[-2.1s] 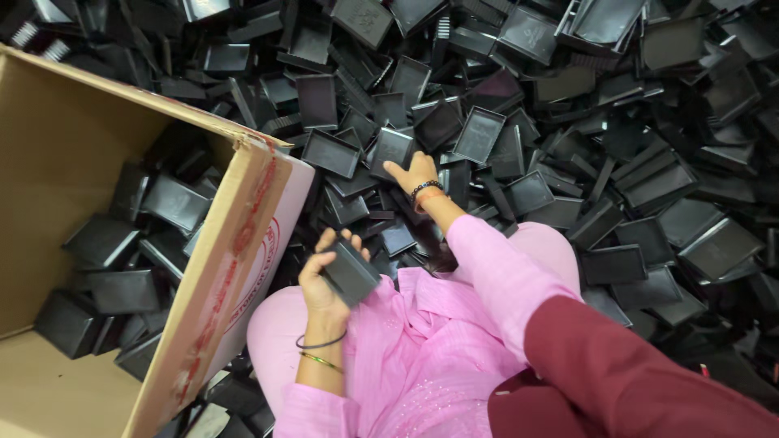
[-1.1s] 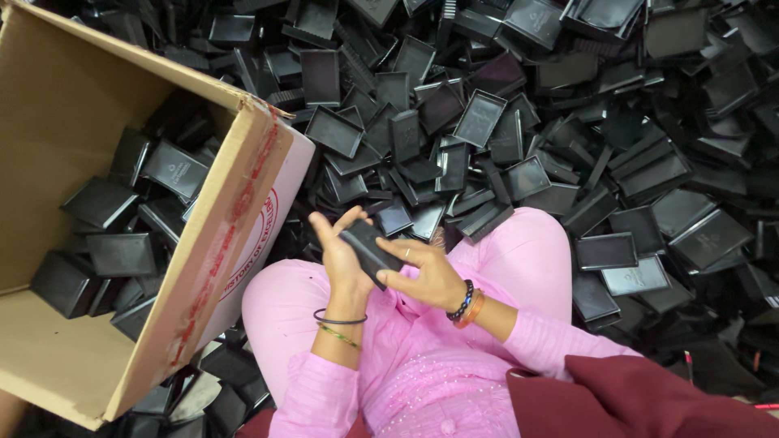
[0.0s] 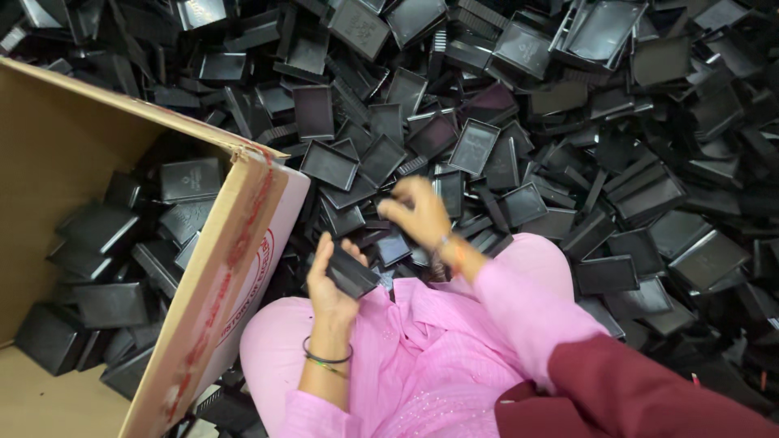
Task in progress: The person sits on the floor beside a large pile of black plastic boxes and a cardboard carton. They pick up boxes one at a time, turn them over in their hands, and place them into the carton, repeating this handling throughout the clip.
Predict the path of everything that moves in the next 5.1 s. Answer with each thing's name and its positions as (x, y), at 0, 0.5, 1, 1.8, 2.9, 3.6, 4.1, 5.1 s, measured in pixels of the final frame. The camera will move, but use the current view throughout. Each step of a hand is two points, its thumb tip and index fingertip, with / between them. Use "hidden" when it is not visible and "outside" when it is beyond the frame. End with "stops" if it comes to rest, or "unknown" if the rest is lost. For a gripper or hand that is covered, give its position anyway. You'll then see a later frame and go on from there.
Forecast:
black plastic box: (351, 270) (362, 281) (356, 289) (365, 292) (193, 180) stops
black plastic box lid: hidden (401, 184) (384, 224) (372, 281) hidden hidden hidden hidden
black plastic box half: hidden hidden hidden (424, 190) (317, 289) (357, 299) (360, 308) hidden
black plastic box lid: (329, 164) (329, 164) (329, 164) (329, 164) (328, 168) (364, 264) (368, 303) (170, 229)
left hand: (328, 246)/(334, 236) (314, 251)/(351, 242) (308, 258)/(348, 242) (320, 258)/(337, 266) (297, 270)/(321, 260) (301, 262)/(347, 250) (302, 264)/(355, 251) (360, 253)/(352, 248)
right hand: (386, 210)/(399, 193) (397, 200)/(411, 167) (375, 223)/(389, 190) (377, 315)/(379, 286) (326, 195)/(331, 182) (377, 292)/(374, 250) (387, 340)/(378, 290) (388, 270)/(387, 257)

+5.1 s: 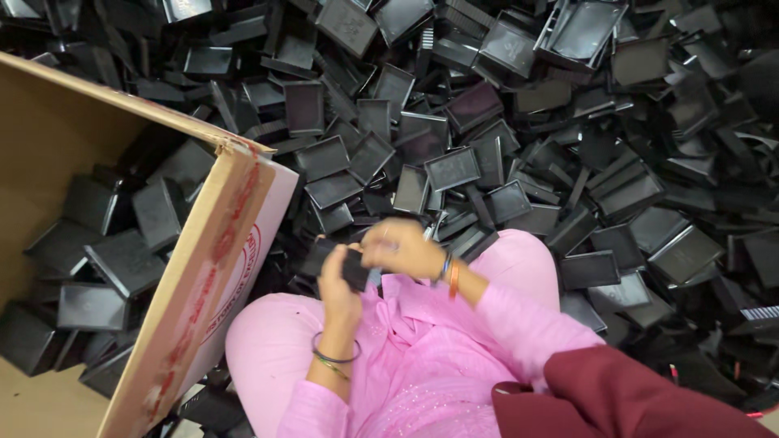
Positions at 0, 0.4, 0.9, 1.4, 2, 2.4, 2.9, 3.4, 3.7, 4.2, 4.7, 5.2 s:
black plastic box half: (335, 262) (359, 288) (345, 290) (343, 283) hidden hidden hidden hidden hidden hidden hidden hidden
black plastic box lid: (410, 189) (406, 212) (360, 262) (351, 274) (112, 264) (79, 365) stops
black plastic box half: hidden hidden (412, 202) (412, 202) (412, 190) (338, 272) (361, 320) (344, 288) (347, 286) hidden hidden hidden
black plastic box lid: hidden hidden hidden hidden hidden hidden (394, 288) (360, 271) (357, 271) (315, 276) (236, 288) (133, 303)
black plastic box half: hidden hidden hidden hidden hidden hidden hidden hidden hidden hidden (407, 226) (363, 298)
left hand: (348, 246)/(341, 241) (347, 264)/(357, 259) (327, 257)/(345, 247) (303, 259)/(338, 244) (185, 285)/(123, 288) (336, 254)/(316, 240) (364, 274)/(374, 272) (294, 252)/(332, 233) (296, 257)/(335, 236) (316, 259)/(302, 241) (363, 258)/(356, 236) (347, 255)/(351, 241)
right hand: (376, 263)/(375, 249) (406, 213)/(410, 218) (369, 298)/(365, 255) (366, 316)/(361, 269) (387, 195)/(404, 192) (376, 263)/(376, 261) (392, 263)/(384, 253) (365, 296)/(366, 259) (361, 300)/(362, 263) (386, 279)/(377, 253) (420, 228)/(423, 221) (451, 201)/(464, 193)

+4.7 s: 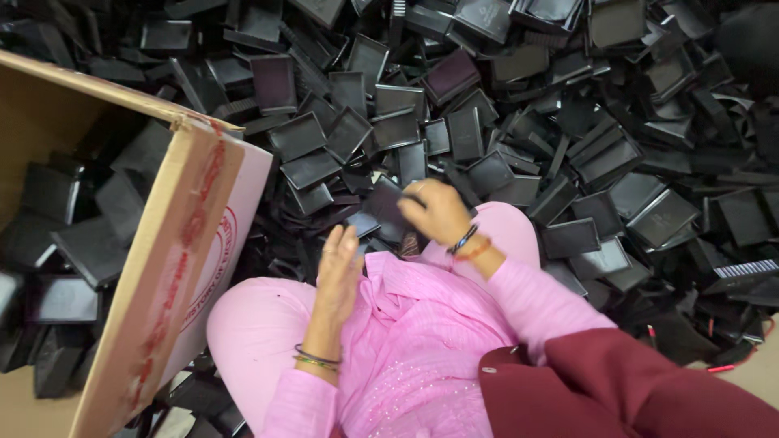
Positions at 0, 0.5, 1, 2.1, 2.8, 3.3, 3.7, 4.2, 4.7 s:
black plastic box lid: (216, 275) (110, 295) outside stops
black plastic box half: (389, 207) (349, 280) (352, 279) hidden hidden hidden hidden hidden hidden
black plastic box lid: hidden (440, 176) (349, 230) (69, 160) hidden hidden hidden hidden hidden
black plastic box: hidden hidden hidden (350, 272) (73, 253) (99, 242) stops
black plastic box half: hidden hidden (447, 186) (447, 186) (446, 182) (471, 177) (324, 253) (360, 292) (335, 272)
black plastic box lid: hidden hidden hidden hidden hidden hidden hidden (364, 239) (349, 257)
left hand: (346, 240)/(339, 219) (330, 238)/(334, 224) (302, 236)/(339, 221) (293, 235)/(338, 233) (141, 279)/(63, 286) (359, 244)/(359, 240) (312, 231)/(296, 209) (341, 241)/(349, 232) (284, 231)/(319, 212)
right hand: (403, 208)/(406, 201) (435, 180)/(447, 172) (352, 264)/(360, 210) (359, 303)/(352, 264) (443, 168)/(438, 161) (458, 177)/(451, 172) (392, 261)/(390, 251) (382, 235)/(381, 218) (356, 285)/(351, 246)

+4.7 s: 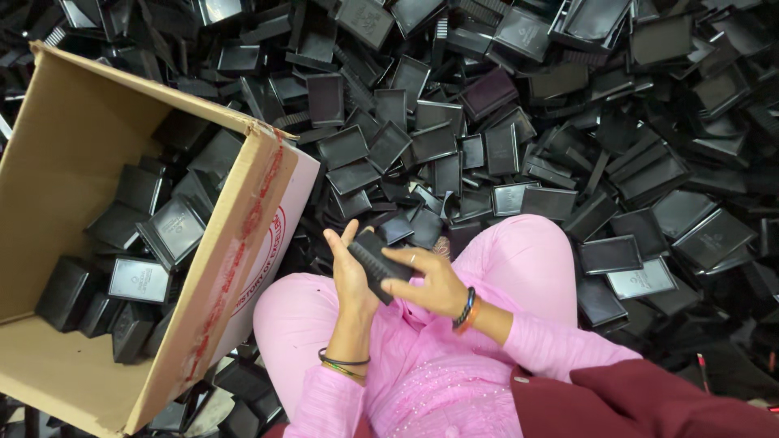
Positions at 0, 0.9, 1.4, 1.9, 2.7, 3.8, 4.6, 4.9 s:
black plastic box: hidden hidden hidden hidden hidden (396, 269) (361, 295) (98, 218)
left hand: (325, 234)/(357, 219) outside outside/(202, 15) (316, 67)/(296, 72) (396, 220)/(354, 199) (340, 252)/(376, 233) (364, 278)/(362, 257) (242, 231)/(284, 232)
right hand: (388, 289)/(386, 251) (384, 61)/(387, 30) (271, 3)/outside (338, 69)/(324, 49) (427, 206)/(432, 188) (404, 293)/(403, 256) (398, 300)/(392, 286) (427, 226)/(428, 225)

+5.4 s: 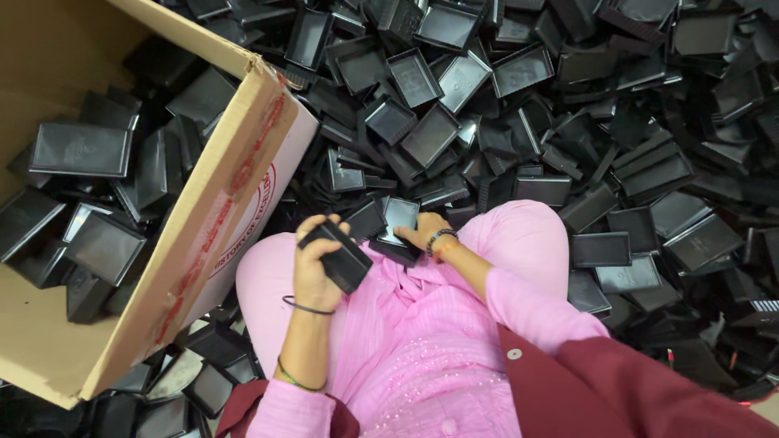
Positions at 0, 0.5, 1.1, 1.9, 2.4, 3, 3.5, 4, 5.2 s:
black plastic box: (336, 255) (386, 259) (354, 255) (56, 148) stops
black plastic box lid: (398, 220) (393, 240) hidden hidden hidden hidden hidden hidden hidden
black plastic box: hidden hidden hidden (403, 192) (328, 251) (371, 258) (373, 236) (145, 185) (85, 108)
black plastic box lid: hidden hidden hidden hidden (390, 196) (376, 211) (383, 226) hidden hidden
black plastic box lid: hidden hidden hidden hidden hidden (424, 176) (424, 176) (425, 174) (381, 209)
left hand: (335, 245)/(321, 219) (360, 221)/(383, 215) (357, 238)/(347, 207) (375, 233)/(374, 226) (308, 222)/(308, 220) (375, 219)/(356, 203) (326, 206)/(356, 186) (91, 195)/(161, 149) (374, 215)/(376, 219)
right hand: (398, 226)/(417, 227) (392, 275)/(398, 243) (395, 254)/(391, 233) (417, 201)/(423, 204) (387, 193)/(387, 189) (386, 220)/(391, 204) (381, 256)/(384, 219) (418, 210)/(413, 196) (400, 243)/(418, 193)

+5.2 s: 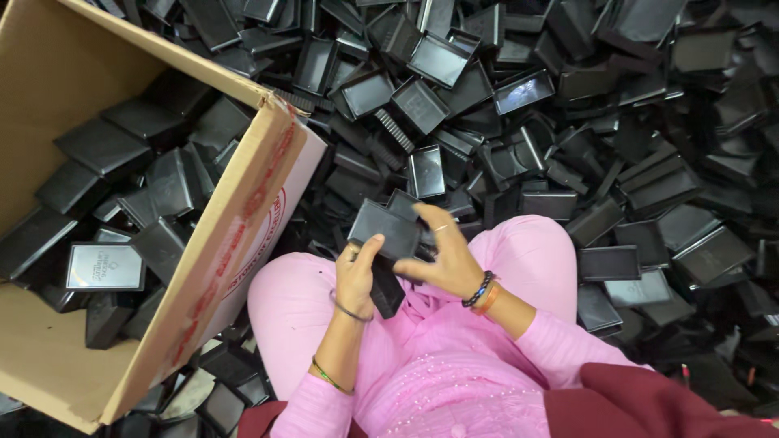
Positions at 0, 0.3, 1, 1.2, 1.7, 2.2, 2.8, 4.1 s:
black plastic box half: (385, 290) (359, 269) hidden hidden hidden hidden hidden hidden
black plastic box lid: (385, 230) (373, 252) (149, 202) (135, 159) (203, 117) stops
black plastic box half: (426, 172) (426, 172) (426, 172) (412, 205) (309, 279) (388, 296) (382, 275) hidden
black plastic box lid: hidden hidden hidden hidden hidden (395, 249) (380, 261) (50, 212)
left hand: (378, 235)/(380, 239) (305, 241)/(346, 220) (68, 227)/(160, 162) (299, 224)/(310, 223) (281, 264)/(283, 240) (377, 243)/(385, 245) (365, 237)/(359, 224) (170, 246)/(227, 209)
right hand: (404, 264)/(421, 214) (383, 286)/(380, 247) (417, 225)/(409, 216) (418, 220)/(419, 219) (333, 240)/(347, 237) (411, 245)/(407, 217) (382, 290)/(383, 243) (432, 191)/(430, 191)

